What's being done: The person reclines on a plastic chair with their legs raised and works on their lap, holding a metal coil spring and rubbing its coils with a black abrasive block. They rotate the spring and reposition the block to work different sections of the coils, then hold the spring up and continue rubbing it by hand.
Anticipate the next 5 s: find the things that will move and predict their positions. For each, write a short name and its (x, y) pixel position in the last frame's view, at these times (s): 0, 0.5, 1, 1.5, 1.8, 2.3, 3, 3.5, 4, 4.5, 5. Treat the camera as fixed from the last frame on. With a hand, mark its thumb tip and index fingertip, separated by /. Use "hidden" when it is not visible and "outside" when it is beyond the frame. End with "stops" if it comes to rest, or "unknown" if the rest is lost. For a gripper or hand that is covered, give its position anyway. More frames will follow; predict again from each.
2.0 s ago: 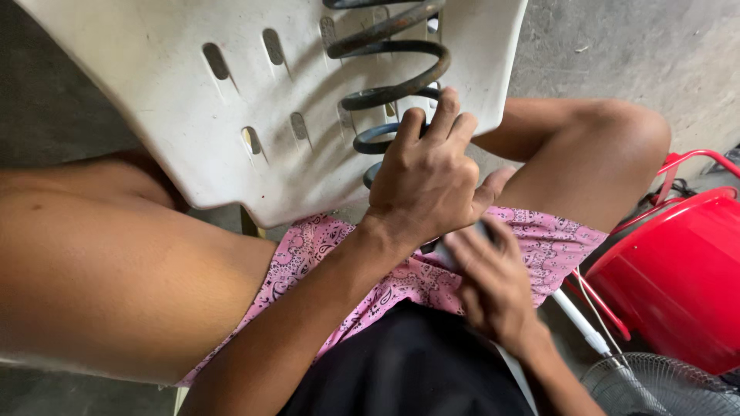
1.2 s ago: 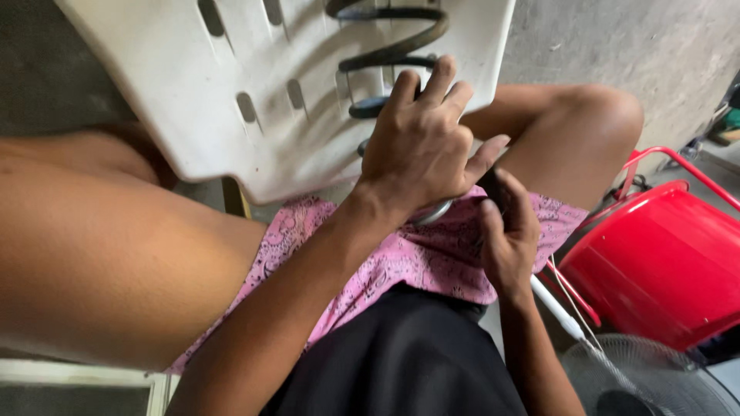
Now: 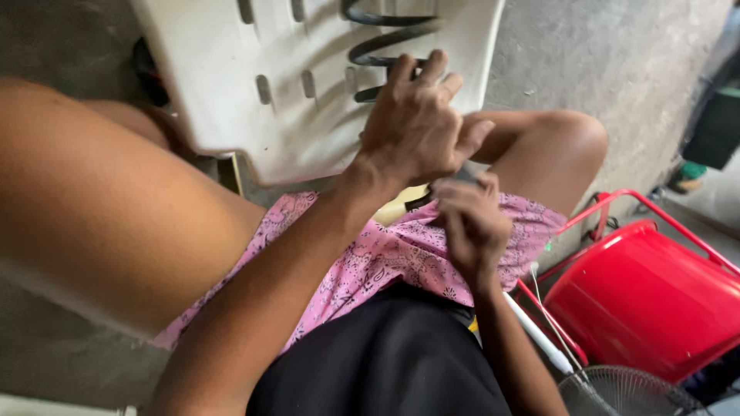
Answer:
black abrasive pad: (465, 179) (469, 168) (470, 167) (469, 164) (469, 161) (472, 163) (456, 177) (444, 179) (469, 167) (476, 159) (478, 155)
right hand: (451, 190)/(446, 193) (446, 184)/(445, 183) (447, 183)/(444, 188) (449, 179)/(447, 178) (446, 178)/(445, 179) (449, 177)/(445, 175) (443, 182)/(438, 184) (443, 184)/(438, 185) (441, 185)/(443, 184) (447, 178)/(447, 178) (450, 174)/(449, 177)

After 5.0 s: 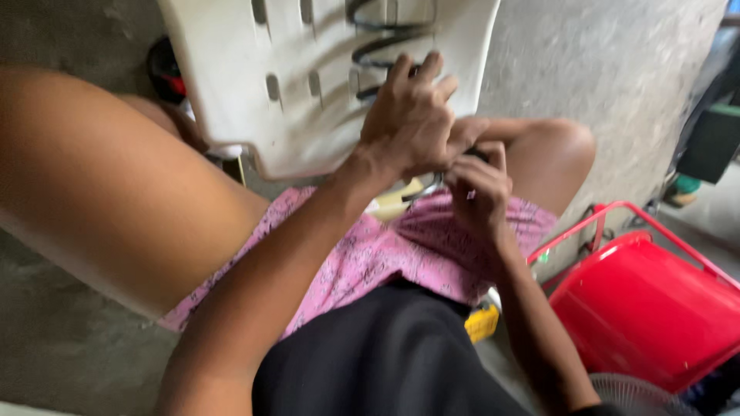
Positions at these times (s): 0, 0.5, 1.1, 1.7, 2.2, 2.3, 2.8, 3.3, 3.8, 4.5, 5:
metal coil spring: (395, 64) (395, 64) (396, 61) (394, 64) (393, 59) (394, 61) (391, 65) (386, 64) (384, 60) stops
black abrasive pad: (474, 157) (474, 150) (466, 172) (438, 177) (443, 173) (462, 155) (455, 158) (441, 164) (417, 171) (432, 154) (431, 148)
left hand: (482, 127)/(434, 124) (486, 134)/(433, 122) (488, 130)/(431, 117) (479, 132)/(432, 116) (482, 128)/(430, 121) (482, 127)/(427, 123) (477, 129)/(421, 116) (468, 125)/(412, 120) (452, 125)/(404, 126) (443, 125)/(395, 127) (444, 125)/(399, 127)
right hand: (448, 175)/(446, 178) (446, 171)/(445, 176) (446, 176)/(447, 166) (438, 184)/(436, 181) (440, 182)/(436, 182) (442, 173)/(438, 170) (438, 177)/(431, 179) (423, 182)/(417, 178) (406, 188)/(404, 187) (403, 179)/(400, 173) (409, 175)/(408, 175)

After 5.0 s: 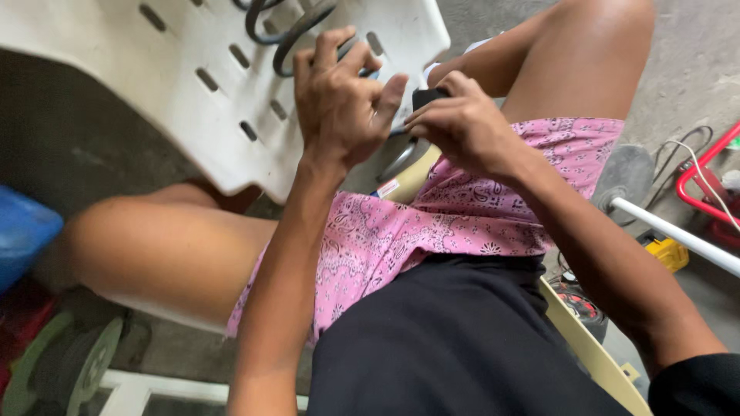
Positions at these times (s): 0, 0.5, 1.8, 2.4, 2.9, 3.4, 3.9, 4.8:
metal coil spring: (321, 52) (329, 55) (344, 50) (349, 51) (351, 57) (349, 53) stops
black abrasive pad: (428, 104) (439, 98) (460, 119) (469, 115) (463, 119) (455, 132) (455, 131) (467, 103)
left hand: (410, 81)/(380, 102) (414, 80)/(384, 101) (452, 69)/(408, 76) (454, 74)/(417, 85) (458, 72)/(415, 77) (458, 71)/(418, 81) (457, 72)/(416, 80) (458, 70)/(419, 73)
right hand: (417, 142)/(416, 143) (426, 140)/(415, 134) (466, 130)/(453, 133) (451, 140)/(448, 139) (446, 143)/(446, 144) (441, 152)/(442, 149) (448, 147)/(447, 145) (454, 127)/(451, 128)

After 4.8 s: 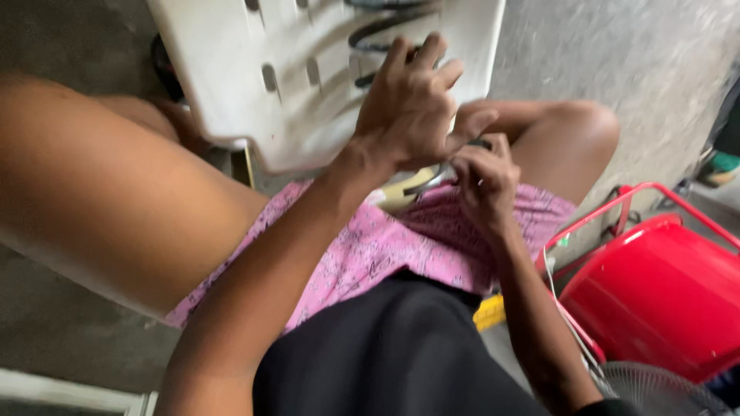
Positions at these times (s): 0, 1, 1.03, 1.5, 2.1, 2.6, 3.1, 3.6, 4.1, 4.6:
metal coil spring: (397, 49) (377, 58) (376, 59) (378, 53) (378, 50) (357, 67) (341, 54) (336, 28) (415, 136) (420, 105)
black abrasive pad: (474, 150) (440, 162) (439, 167) (441, 154) (422, 170) (416, 165) (398, 172) (394, 169) (392, 201) (398, 209)
left hand: (492, 121)/(443, 104) (429, 124)/(406, 123) (431, 123)/(405, 124) (430, 125)/(401, 118) (435, 119)/(408, 117) (389, 121)/(363, 113) (316, 139)/(341, 111) (342, 156)/(361, 97) (427, 142)/(441, 89) (464, 101)/(482, 20)
right hand: (455, 165)/(450, 165) (448, 171)/(434, 155) (437, 176)/(425, 161) (429, 169)/(419, 158) (433, 151)/(418, 139) (440, 145)/(433, 124) (424, 138)/(399, 126) (418, 133)/(402, 141) (417, 145)/(400, 126) (426, 138)/(408, 153)

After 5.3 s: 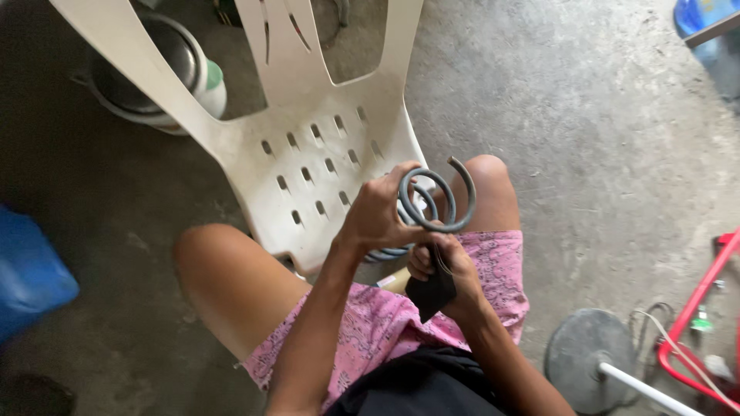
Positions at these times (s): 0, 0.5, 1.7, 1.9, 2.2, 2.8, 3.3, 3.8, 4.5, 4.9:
metal coil spring: (419, 211) (405, 221) (338, 225) (334, 228) (337, 225) (341, 216) (356, 209) (351, 207) stops
black abrasive pad: (432, 287) (430, 287) (433, 239) (416, 268) (401, 271) (421, 268) (423, 250) (422, 242) (414, 256) (418, 254)
left hand: (446, 233)/(421, 166) (445, 236)/(410, 178) (409, 242)/(381, 192) (405, 244)/(377, 195) (402, 249)/(377, 197) (398, 259)/(388, 200) (414, 251)/(405, 185) stops
right hand: (435, 234)/(429, 241) (441, 237)/(429, 247) (434, 216)/(427, 222) (395, 229)/(390, 237) (393, 231)/(387, 246) (421, 233)/(414, 239) (421, 227)/(418, 225) (412, 225)/(418, 228) (412, 218)/(411, 223) (408, 221)/(408, 217)

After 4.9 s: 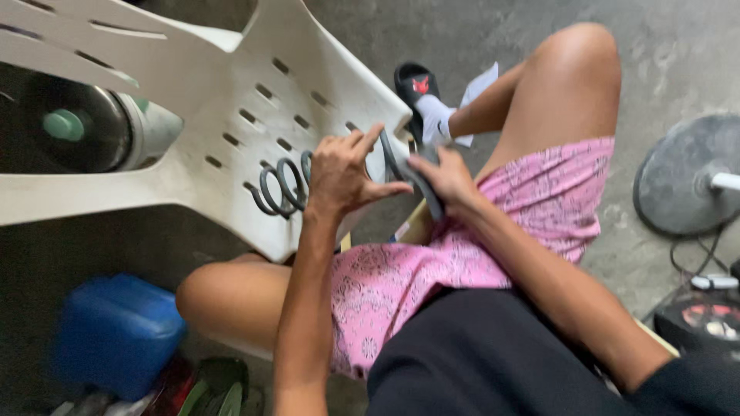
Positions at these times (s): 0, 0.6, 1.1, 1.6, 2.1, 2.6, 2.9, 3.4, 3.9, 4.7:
black abrasive pad: (428, 181) (430, 176) (426, 188) (425, 197) (421, 201) (418, 187) (420, 203) (420, 180) (414, 176) (422, 168)
right hand: (401, 153)/(403, 144) (412, 153)/(414, 155) (409, 155)/(406, 154) (403, 151)/(401, 153) (402, 150)/(398, 160) (404, 152)/(402, 153) (402, 158)/(402, 157) (410, 148)/(410, 153) (403, 146)/(399, 152) (404, 162)/(418, 146)

